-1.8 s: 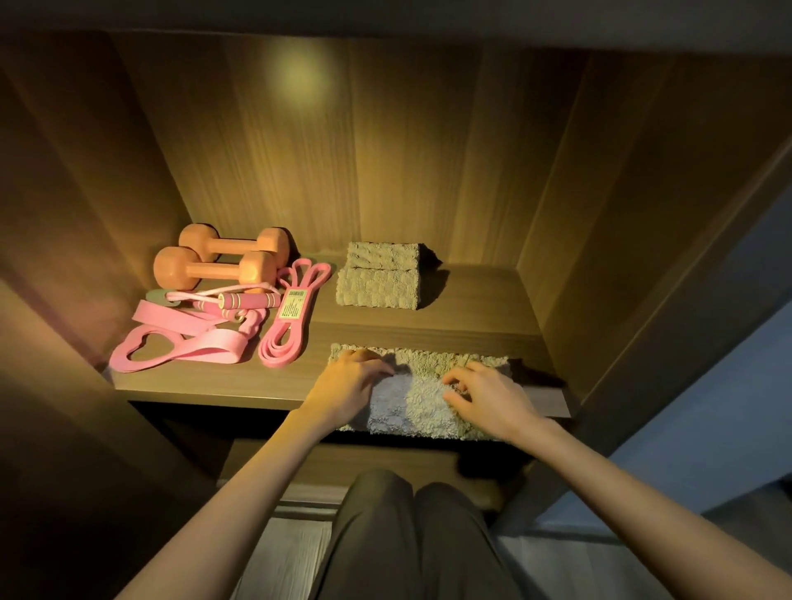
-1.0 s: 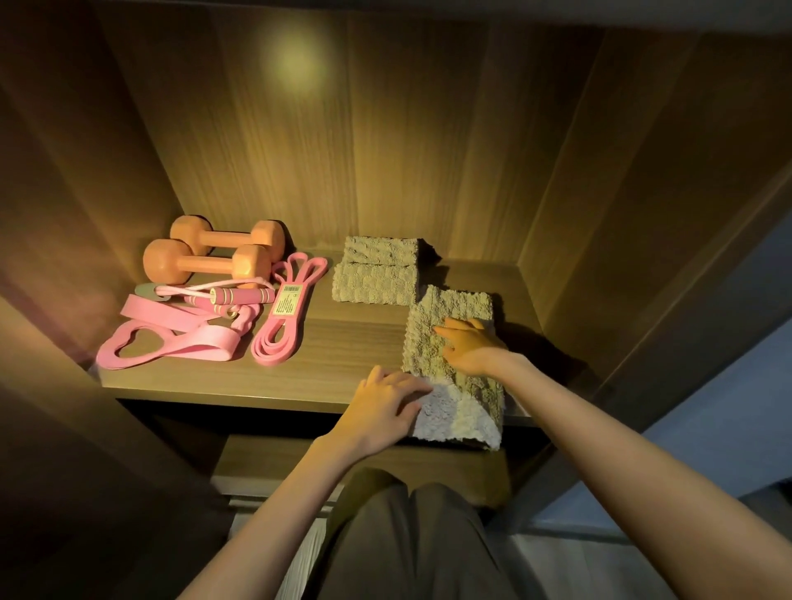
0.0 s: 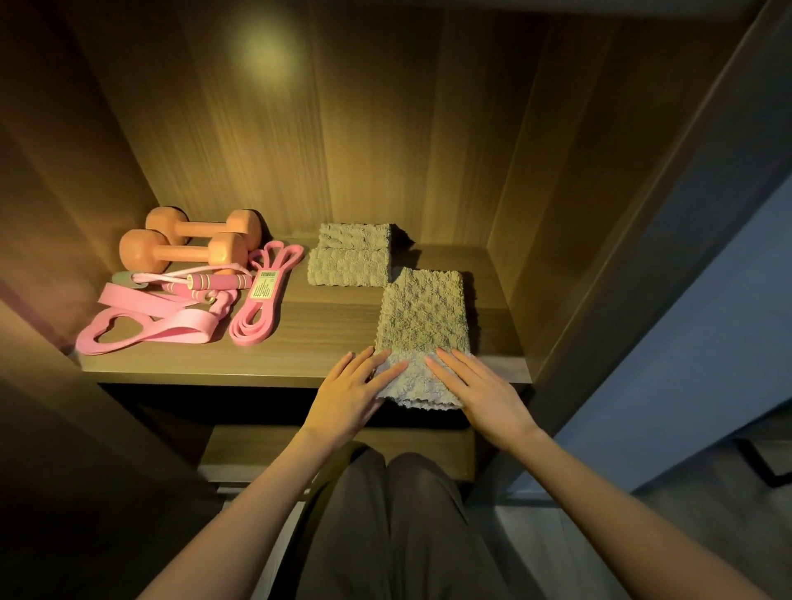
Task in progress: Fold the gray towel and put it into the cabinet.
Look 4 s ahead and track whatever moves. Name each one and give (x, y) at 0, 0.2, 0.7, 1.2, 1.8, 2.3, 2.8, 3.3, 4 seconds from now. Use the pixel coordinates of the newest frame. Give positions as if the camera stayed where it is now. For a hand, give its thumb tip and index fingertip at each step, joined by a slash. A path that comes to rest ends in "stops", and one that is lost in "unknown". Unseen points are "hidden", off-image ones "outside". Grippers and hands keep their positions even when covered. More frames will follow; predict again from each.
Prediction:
gray textured towel: (423, 336) (423, 335) (430, 330) (427, 329) (426, 331) (431, 338) (435, 341) (431, 339) (432, 354)
left hand: (379, 404)/(401, 362) (384, 393)/(403, 365) (386, 345)/(380, 361) (384, 333)/(380, 334) (385, 367)/(400, 337) (415, 396)/(410, 348) (396, 342)/(385, 366) (400, 341)/(385, 322) (398, 378)/(414, 356)
right hand: (476, 404)/(432, 359) (461, 391)/(431, 357) (462, 358)/(470, 375) (460, 335)/(476, 327) (469, 371)/(437, 346) (465, 396)/(442, 350) (466, 350)/(476, 342) (471, 362)/(450, 328) (475, 376)/(448, 350)

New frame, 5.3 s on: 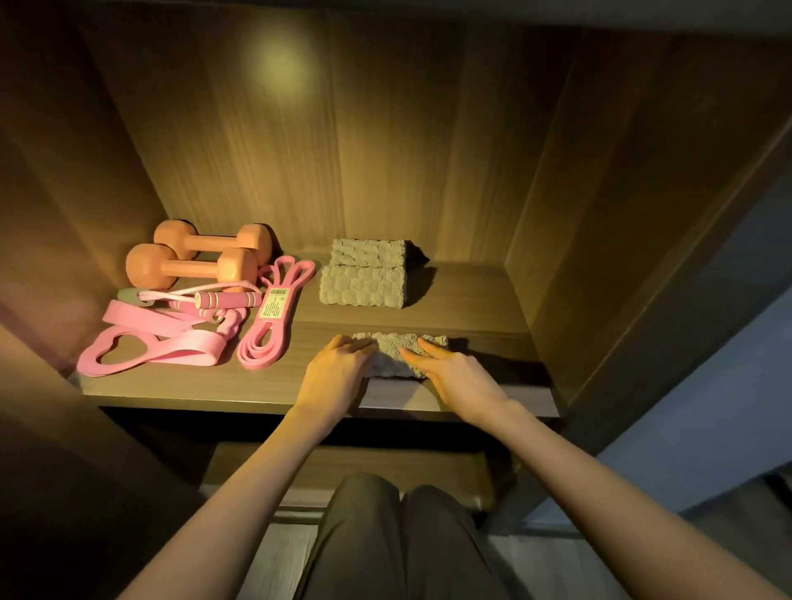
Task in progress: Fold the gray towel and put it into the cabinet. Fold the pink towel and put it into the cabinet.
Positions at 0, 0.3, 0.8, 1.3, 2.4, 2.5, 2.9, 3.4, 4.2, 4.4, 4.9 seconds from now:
gray textured towel: (396, 354) (364, 329) (355, 317) (358, 309) (367, 307) stops
left hand: (359, 373)/(373, 350) (316, 345)/(337, 318) (315, 333)/(333, 316) (345, 294)/(341, 272) (348, 285)/(336, 256) (346, 292)/(337, 254) (385, 365)/(375, 306) (468, 422)/(454, 347) (771, 342)/(718, 291) outside outside
right hand: (442, 378)/(401, 340) (417, 355)/(367, 319) (407, 338)/(362, 303) (375, 298)/(375, 268) (393, 289)/(389, 256) (402, 304)/(395, 267) (435, 396)/(425, 330) (514, 437)/(510, 370) outside outside outside

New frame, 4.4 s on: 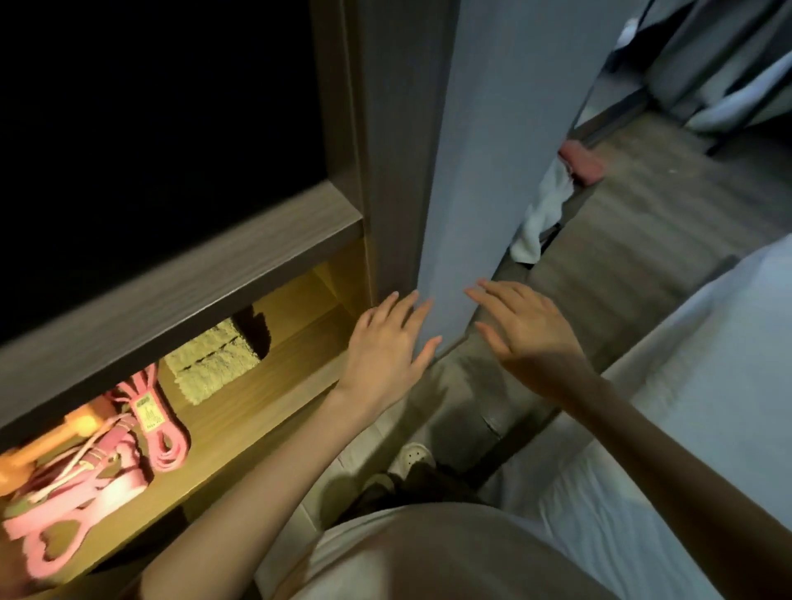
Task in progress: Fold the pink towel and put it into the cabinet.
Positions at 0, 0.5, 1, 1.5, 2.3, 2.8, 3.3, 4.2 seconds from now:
gray textured towel: hidden hidden (532, 121) (532, 121) (530, 117) (527, 116) (541, 118) (616, 25)
pink towel: (582, 162) (582, 162) (582, 162) (582, 162) (582, 162) (560, 139) (555, 150) outside
left hand: (438, 331)/(426, 293) (582, 246)/(571, 212) (635, 151)/(632, 117) (604, 122)/(595, 97) (540, 112)/(506, 113) (537, 116)/(517, 114) (551, 125)/(533, 115) (634, 34)/(599, 15)
right hand: (483, 322)/(474, 290) (608, 249)/(610, 218) (672, 132)/(670, 100) (634, 107)/(624, 88) (568, 109)/(552, 105) (568, 125)/(551, 112) (558, 140)/(542, 132) outside

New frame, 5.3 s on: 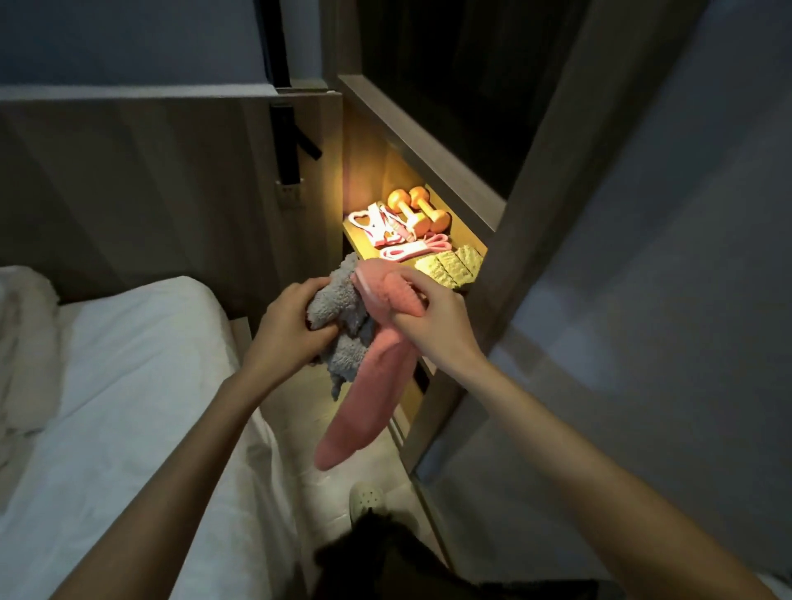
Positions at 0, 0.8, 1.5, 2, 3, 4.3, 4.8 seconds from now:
gray textured towel: (343, 322) (378, 235) (394, 240) (373, 249) (403, 273) (353, 266) (376, 275)
pink towel: (381, 353) (390, 245) (393, 256) (383, 285) (449, 354) (450, 363) (450, 363)
left hand: (337, 325)/(336, 281) (382, 218)/(388, 205) (388, 224)/(400, 213) (359, 235)/(371, 221) (399, 259)/(412, 249) (352, 215)/(355, 213) (369, 216)/(370, 216)
right hand: (395, 315)/(386, 270) (395, 229)/(398, 210) (401, 238)/(411, 220) (383, 265)/(393, 241) (439, 324)/(456, 313) (378, 285)/(373, 282) (398, 267)/(396, 271)

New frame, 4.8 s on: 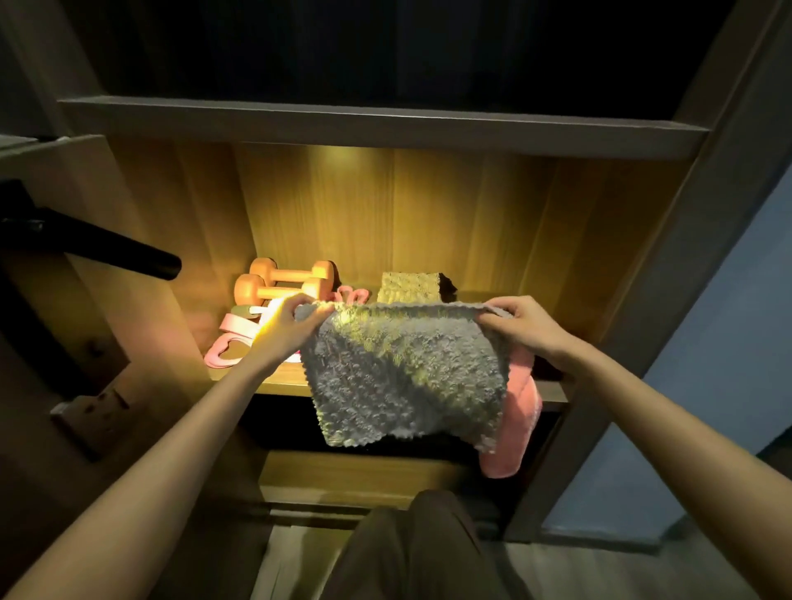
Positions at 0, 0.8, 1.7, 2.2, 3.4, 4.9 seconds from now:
gray textured towel: (406, 371) (420, 333) (412, 368) (415, 368) (420, 355) (411, 358)
left hand: (335, 303)/(320, 307) (343, 322)/(340, 328) (351, 331)/(347, 333) (353, 337)/(344, 335) (400, 380)/(413, 367) (375, 427)/(394, 383)
right hand: (476, 317)/(473, 325) (492, 329)/(484, 328) (468, 342)/(471, 347) (466, 348)/(478, 350) (430, 289)/(422, 284) (437, 403)/(420, 395)

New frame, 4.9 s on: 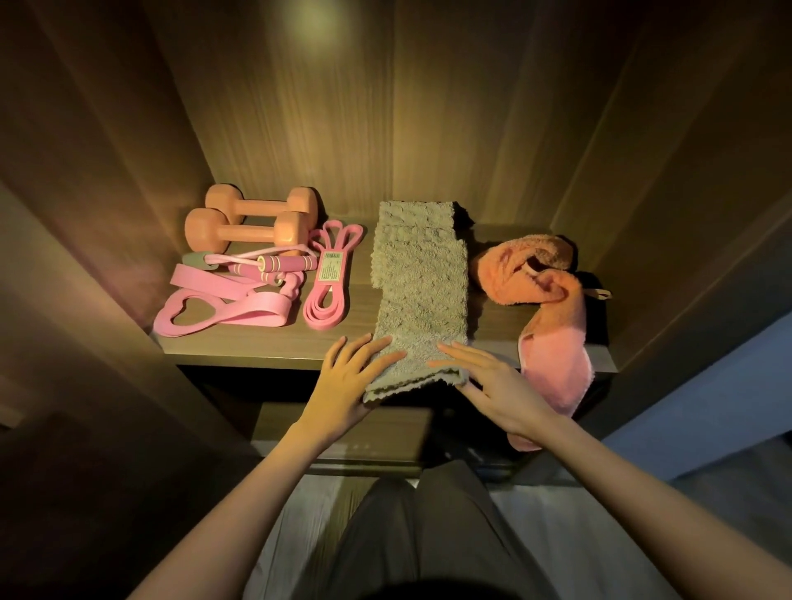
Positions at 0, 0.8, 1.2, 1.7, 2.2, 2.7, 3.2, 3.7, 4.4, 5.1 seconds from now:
left hand: (377, 402)/(399, 352) (389, 324)/(364, 358) (387, 336)/(376, 323) (389, 380)/(399, 340) (383, 353)/(391, 333) (393, 337)/(383, 334) (390, 331)/(377, 336) (402, 379)/(413, 335) (393, 321)/(377, 338) (408, 347)/(407, 319)
right hand: (454, 378)/(433, 367) (452, 333)/(467, 340) (456, 347)/(438, 322) (460, 379)/(438, 336) (461, 360)/(446, 338) (468, 338)/(471, 344) (468, 330)/(478, 315) (465, 383)/(440, 326) (457, 324)/(469, 310) (437, 357)/(432, 314)

